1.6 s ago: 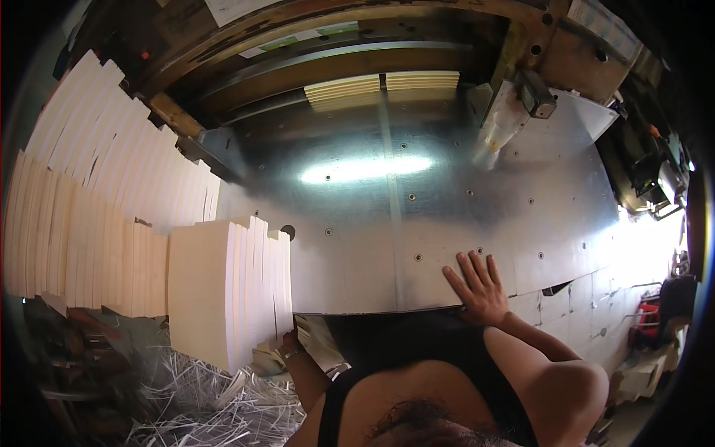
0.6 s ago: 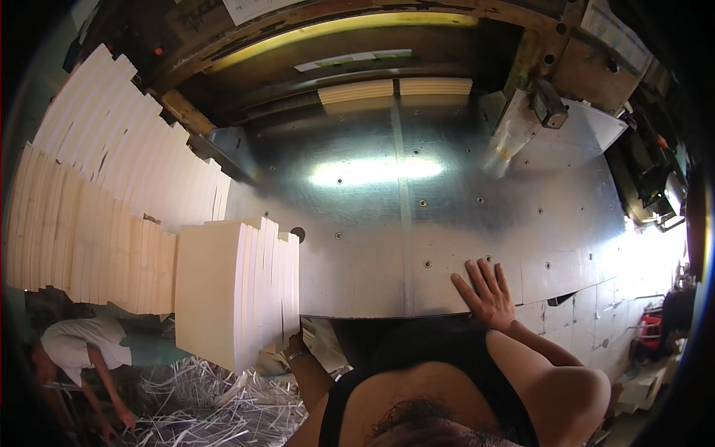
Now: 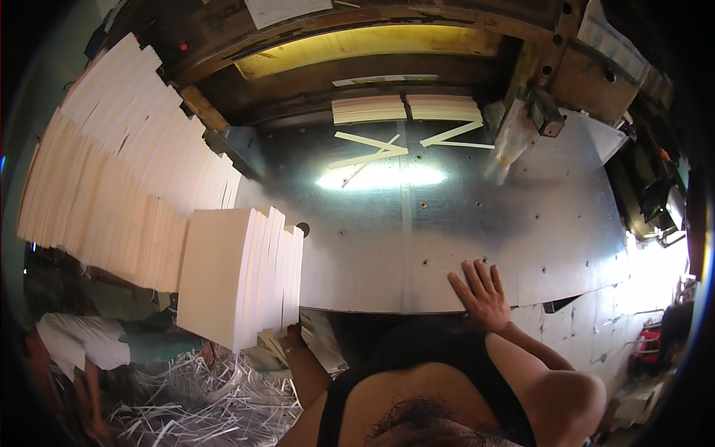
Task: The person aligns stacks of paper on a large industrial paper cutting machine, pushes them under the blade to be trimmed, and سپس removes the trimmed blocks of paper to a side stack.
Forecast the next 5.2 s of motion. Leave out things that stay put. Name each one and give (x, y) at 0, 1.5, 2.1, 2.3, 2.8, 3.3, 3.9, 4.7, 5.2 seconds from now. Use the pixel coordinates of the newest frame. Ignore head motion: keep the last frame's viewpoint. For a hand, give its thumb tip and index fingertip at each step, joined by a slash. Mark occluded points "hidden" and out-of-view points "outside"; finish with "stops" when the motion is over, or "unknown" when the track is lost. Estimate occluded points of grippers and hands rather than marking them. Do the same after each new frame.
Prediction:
bundle of paper offcut strips: (369, 114) (357, 115) (410, 201) (436, 169) (436, 171) (429, 196) (369, 311) (277, 325) hidden
bundle of paper offcut strips: (445, 113) (445, 113) (445, 113) (445, 113) (441, 115) (434, 182) (359, 309) (278, 321) hidden
left hand: (264, 315)/(269, 302) (404, 291)/(394, 279) (393, 291)/(384, 278) (392, 290)/(382, 276) (389, 294)/(381, 285) (391, 296)/(383, 286) (386, 320)/(374, 300) (254, 319)/(261, 323) (372, 320)/(359, 311)
right hand: (466, 312)/(452, 276) (359, 135)/(366, 98) (406, 211)/(413, 190) (429, 176)/(439, 157) (423, 118)/(436, 102) (418, 214)/(423, 165) (382, 337)/(343, 308) (395, 289)/(369, 252) (443, 136)/(458, 114)

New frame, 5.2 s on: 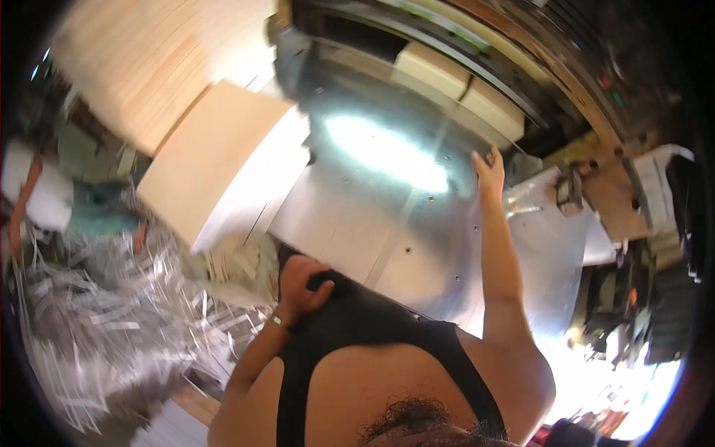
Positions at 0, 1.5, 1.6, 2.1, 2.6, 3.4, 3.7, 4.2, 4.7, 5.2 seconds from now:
cream paper block: (494, 108) (482, 110) (480, 113) (447, 158) (355, 245) (337, 271) (380, 259) (394, 265) stops
left hand: (330, 279)/(322, 264) (341, 252)/(342, 240) (344, 251)/(342, 240) (333, 251)/(331, 242) (253, 240)/(278, 236) (300, 275)/(299, 256) (337, 279)/(325, 225) (352, 265)/(346, 208) (377, 281)/(396, 258) (377, 282)/(394, 262)
right hand: (474, 155)/(495, 146) (496, 128)/(507, 138) (487, 130)/(499, 140) (458, 183)/(478, 186) (387, 259)/(398, 227) (383, 269)/(383, 245) (422, 290)/(433, 254) (424, 296)/(446, 269) (457, 266)/(441, 259) (423, 273)/(417, 243)

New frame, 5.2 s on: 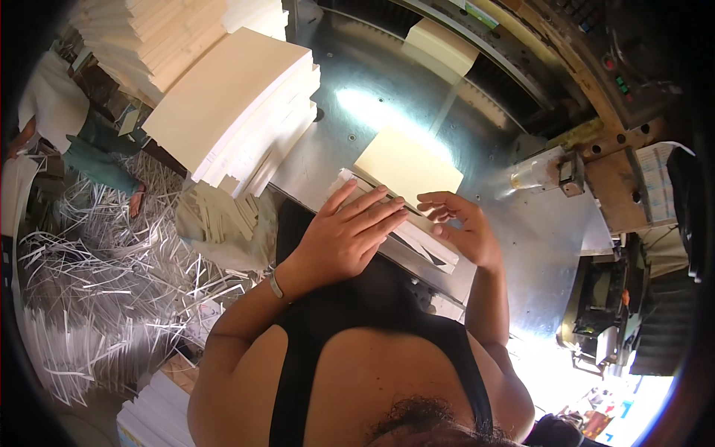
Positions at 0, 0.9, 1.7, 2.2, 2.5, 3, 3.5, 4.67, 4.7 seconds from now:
cream paper block: (402, 212) (404, 206) (422, 181) (396, 190) (404, 182) (418, 162) (418, 162) (373, 196) (366, 204)
left hand: (382, 235)/(401, 215) (382, 240)/(390, 234) (392, 240)/(404, 229) (394, 237)/(407, 224) (386, 226)/(395, 197) (375, 241)/(366, 195) (373, 241)/(365, 199) (308, 219)/(322, 223) (304, 214)/(323, 225)
right hand: (429, 231)/(424, 200) (418, 212)/(418, 184) (493, 151)/(483, 122) (444, 217)/(431, 164) (425, 248)/(408, 210) (539, 176)/(570, 131) (529, 167)/(556, 134) (393, 163)/(401, 142) (384, 171)/(390, 148)

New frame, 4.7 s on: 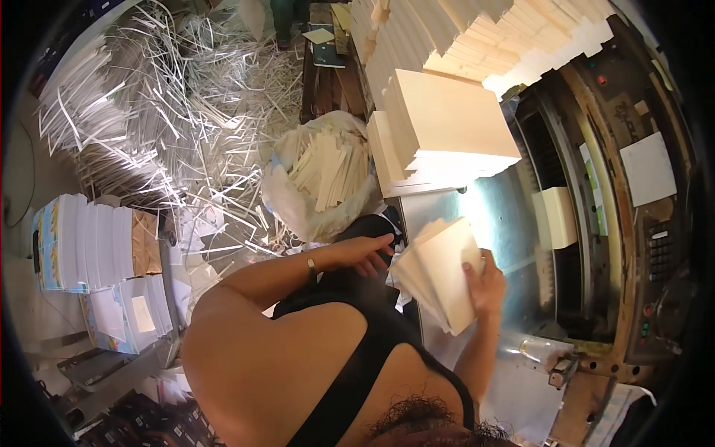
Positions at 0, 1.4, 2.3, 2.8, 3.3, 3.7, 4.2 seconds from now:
cream paper block: (439, 274) (494, 312) (460, 302) (463, 307) (462, 318) (461, 317) (467, 320)
left hand: (389, 238)/(388, 258) (466, 291)/(485, 241) (417, 272)/(441, 247) (417, 281)/(440, 267) (417, 293)/(432, 282) (412, 285)/(430, 278) (412, 270)/(430, 255)
right hand: (465, 264)/(480, 253) (487, 349)/(511, 325) (437, 331)/(468, 335) (430, 338)/(465, 338) (429, 342)/(462, 346) (431, 344)/(467, 345) (448, 351)/(476, 356)

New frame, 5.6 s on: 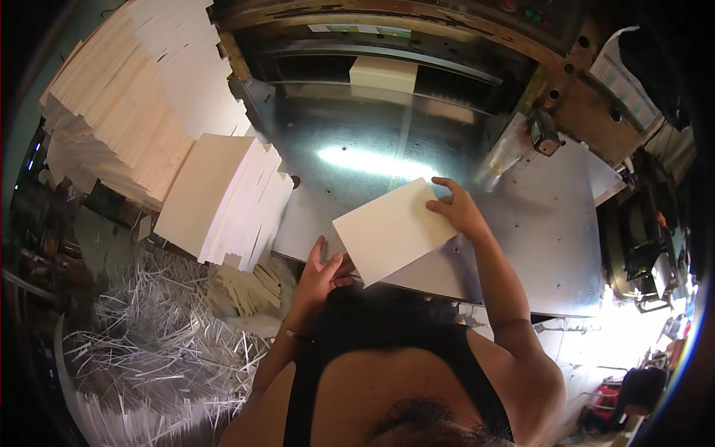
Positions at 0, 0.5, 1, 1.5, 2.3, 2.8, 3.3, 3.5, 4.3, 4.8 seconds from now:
cream paper block: (395, 230) (394, 226) (416, 206) (404, 170) (284, 90) (283, 87) (292, 76) stops
cream paper block: (384, 75) (384, 75) (384, 75) (384, 75) (384, 75) (384, 75) (384, 75) (384, 75) (396, 81) (368, 93)
left hand: (337, 255)/(322, 240) (350, 270)/(328, 251) (371, 253)/(352, 231) (368, 261)/(343, 225) (364, 273)/(360, 258) (365, 281)/(364, 264) (358, 277)/(363, 261) (355, 277)/(364, 267) (358, 281)/(357, 264) (357, 282)/(356, 269)
right hand: (429, 205)/(434, 182) (436, 176)/(441, 167) (456, 242)/(465, 225) (414, 212)/(433, 185) (292, 105)/(294, 96) (295, 111)/(292, 93) (304, 91)/(301, 74) (301, 92)/(301, 73) (413, 76)/(423, 83) (391, 83)/(395, 80)

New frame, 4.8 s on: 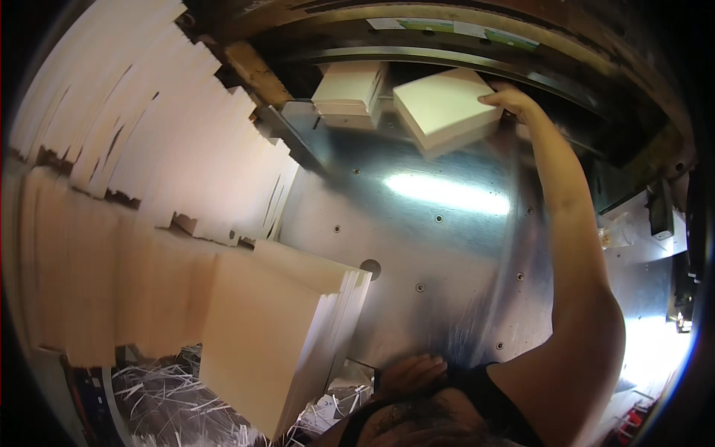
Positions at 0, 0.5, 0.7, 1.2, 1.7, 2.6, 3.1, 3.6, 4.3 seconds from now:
cream paper block: (446, 107) (442, 231) (433, 301) (419, 353) (474, 366) (479, 389) (488, 374) (460, 385) (471, 397)
left hand: (441, 374)/(442, 363) (436, 372)/(433, 373) (397, 374)/(377, 360) (376, 378)/(369, 359) (413, 383)/(398, 345) (451, 404)/(484, 388) (463, 399)/(469, 371) (448, 401)/(449, 393) (468, 409)/(467, 405)
right hand: (479, 98)/(478, 91) (481, 212)/(463, 189) (482, 288)/(471, 249) (464, 360)/(483, 306) (520, 388)/(540, 350) (529, 382)/(520, 369) (505, 387)/(496, 357) (583, 343)/(600, 304) (501, 405)/(497, 358)

